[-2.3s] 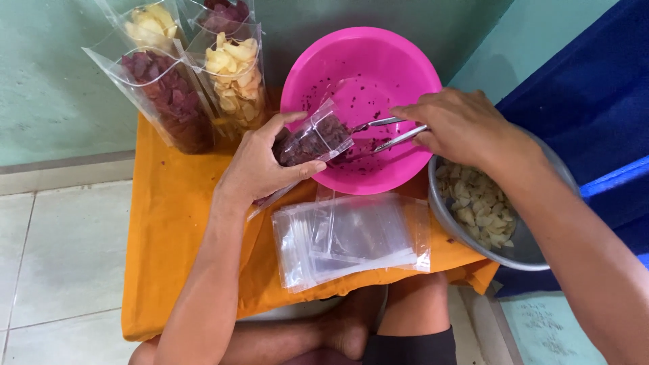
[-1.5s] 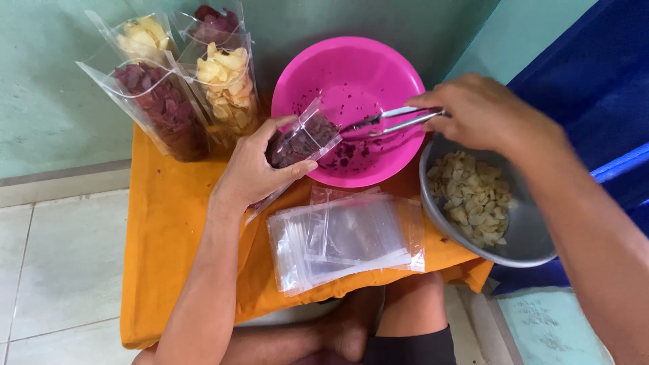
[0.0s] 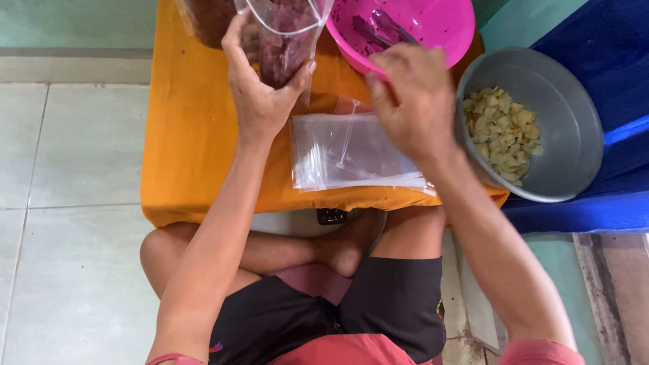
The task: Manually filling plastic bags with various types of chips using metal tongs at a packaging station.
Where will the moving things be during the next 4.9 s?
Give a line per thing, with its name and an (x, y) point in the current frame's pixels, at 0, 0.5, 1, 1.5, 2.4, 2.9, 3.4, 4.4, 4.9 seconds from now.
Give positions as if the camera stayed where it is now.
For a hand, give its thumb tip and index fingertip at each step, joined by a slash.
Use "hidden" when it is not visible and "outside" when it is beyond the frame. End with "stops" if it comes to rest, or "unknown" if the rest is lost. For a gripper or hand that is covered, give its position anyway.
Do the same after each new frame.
clear pouch of purple chips: (286, 43) (251, 45) (266, 31) (256, 33) (249, 24) (245, 21) stops
metal tongs: (388, 32) (388, 32) (388, 32) (388, 32) (388, 32) (388, 32) (388, 32) (420, 12) outside
pink plastic bowl: (402, 22) (402, 22) (402, 22) (402, 22) (402, 22) (402, 22) (402, 22) outside outside
left hand: (311, 64)/(249, 13) (233, 64)/(235, 73) (238, 61)/(238, 67) (291, 76)/(253, 27) (274, 74)/(237, 46) (283, 79)/(208, 27) (229, 57)/(213, 68) (347, 32)/(348, 28) (338, 34)/(335, 20)
right hand: (373, 73)/(374, 61) (285, 74)/(290, 92) (294, 49)/(290, 53) (293, 50)/(286, 48) (294, 57)/(282, 47) (298, 59)/(285, 42) outside (437, 29)/(425, 20) (413, 55)/(419, 41)

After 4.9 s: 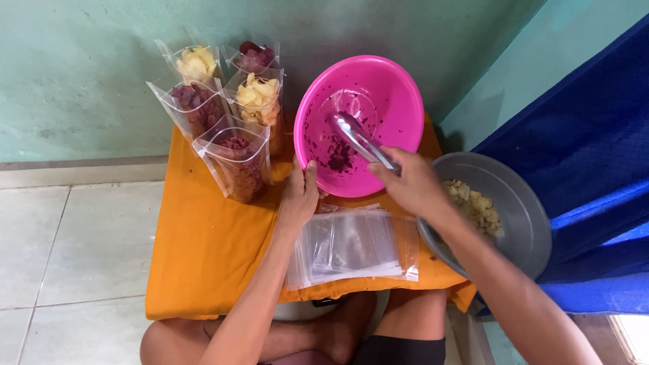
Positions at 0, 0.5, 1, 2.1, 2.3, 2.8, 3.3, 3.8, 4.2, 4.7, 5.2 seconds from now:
metal tongs: (365, 144) (337, 177) (371, 159) (351, 175) (348, 175) (355, 172) (308, 114) (246, 133) (263, 118) (354, 157) (366, 185)
pink plastic bowl: (359, 126) (354, 117) (352, 121) (354, 122) (352, 119) (340, 118) (342, 136) (339, 144) (339, 143) (358, 135) (356, 123)
left hand: (310, 163)/(309, 148) (312, 169)/(312, 156) (312, 171)/(305, 154) (314, 170)/(322, 172) (311, 170)/(316, 167) (304, 167)/(299, 149) (298, 171)/(308, 173) (300, 169)/(305, 159) (299, 167)/(306, 166) (305, 170)/(299, 145) (312, 169)/(301, 137)
right hand: (369, 179)/(374, 164) (342, 199)/(344, 184) (387, 180)/(385, 168) (355, 201)/(368, 187) (355, 204)/(366, 187) (366, 196)/(365, 185) (363, 139)/(358, 127) (309, 149)/(296, 130) (324, 137)/(313, 126) (365, 185)/(365, 171) (370, 211)/(374, 198)

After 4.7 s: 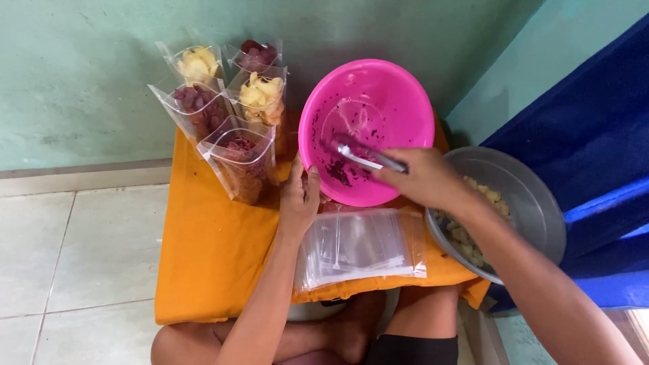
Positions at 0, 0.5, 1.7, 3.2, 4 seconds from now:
metal tongs: (365, 155) (374, 182) (355, 185) (279, 131) (319, 120)
pink plastic bowl: (366, 132) (363, 119) (364, 120) (372, 139) (372, 139)
left hand: (312, 169)/(305, 143) (320, 168)/(308, 136) (320, 175)/(312, 149) (284, 144)/(191, 128) (277, 159)/(191, 134)
right hand: (374, 183)/(373, 168) (380, 210)/(383, 196) (361, 208)/(361, 192) (310, 162)/(302, 132) (347, 153)/(348, 119)

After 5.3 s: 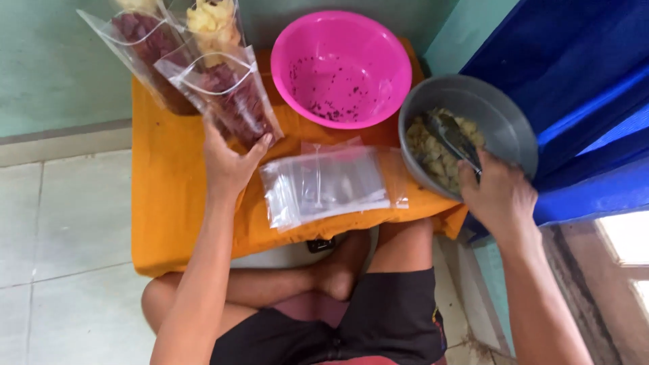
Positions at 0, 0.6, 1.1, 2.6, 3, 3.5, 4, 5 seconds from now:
clear pouch of purple chips: (231, 99) (225, 106) (233, 101) (242, 98) (242, 103) (240, 101) (252, 113) (223, 100)
left hand: (269, 135)/(223, 98) (261, 147)/(215, 111) (215, 130)/(213, 110) (157, 129)/(148, 115) (173, 124)/(170, 127) (201, 135)/(204, 135) (220, 129)/(230, 126) (192, 117)/(205, 106)
right hand: (462, 166)/(475, 152) (322, 175)/(316, 144) (231, 132)/(239, 95) (267, 102)/(264, 102) (266, 104)/(263, 106) (265, 104)/(262, 103) (274, 106)/(269, 102) (249, 118)/(246, 113)

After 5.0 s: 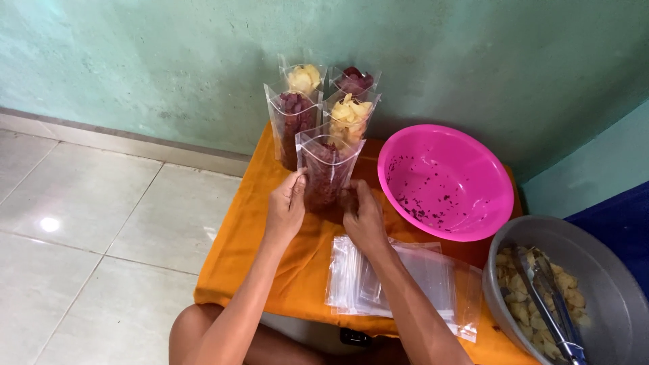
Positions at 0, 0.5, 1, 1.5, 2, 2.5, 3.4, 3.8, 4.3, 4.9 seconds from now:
clear pouch of purple chips: (327, 170) (319, 171) (318, 168) (301, 152) (315, 162) (318, 160) stops
left hand: (301, 178)/(314, 172) (299, 179)/(302, 177) (332, 173)/(314, 141) (311, 137)/(293, 117) (298, 189)/(308, 173) (286, 169)/(293, 169) (293, 176)/(296, 173) stops
right hand: (345, 193)/(344, 189) (347, 192)/(342, 191) (342, 194)/(337, 192) (346, 193)/(334, 190) (340, 196)/(336, 193) (329, 207)/(335, 194) (337, 191)/(334, 185) stops

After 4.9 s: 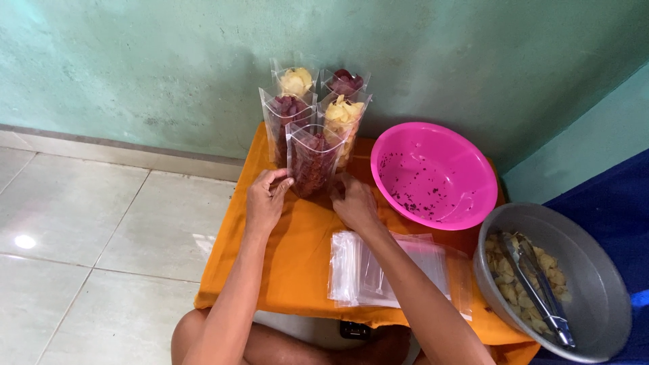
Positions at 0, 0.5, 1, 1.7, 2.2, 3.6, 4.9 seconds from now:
stack of empty clear plastic bags: (393, 272) (393, 272) (393, 272) (393, 272) (390, 271) (396, 289) (375, 257)
left hand: (292, 179)/(290, 171) (284, 138)/(283, 127) (284, 135)/(286, 135) (273, 147)/(267, 137) (342, 250)/(341, 232) (373, 278)/(347, 239) (338, 253)/(340, 249)
right hand: (332, 191)/(329, 183) (349, 151)/(353, 131) (346, 139)/(345, 138) (355, 155)/(360, 142) (382, 314)/(390, 261) (390, 292)/(393, 255) (405, 276)/(410, 281)

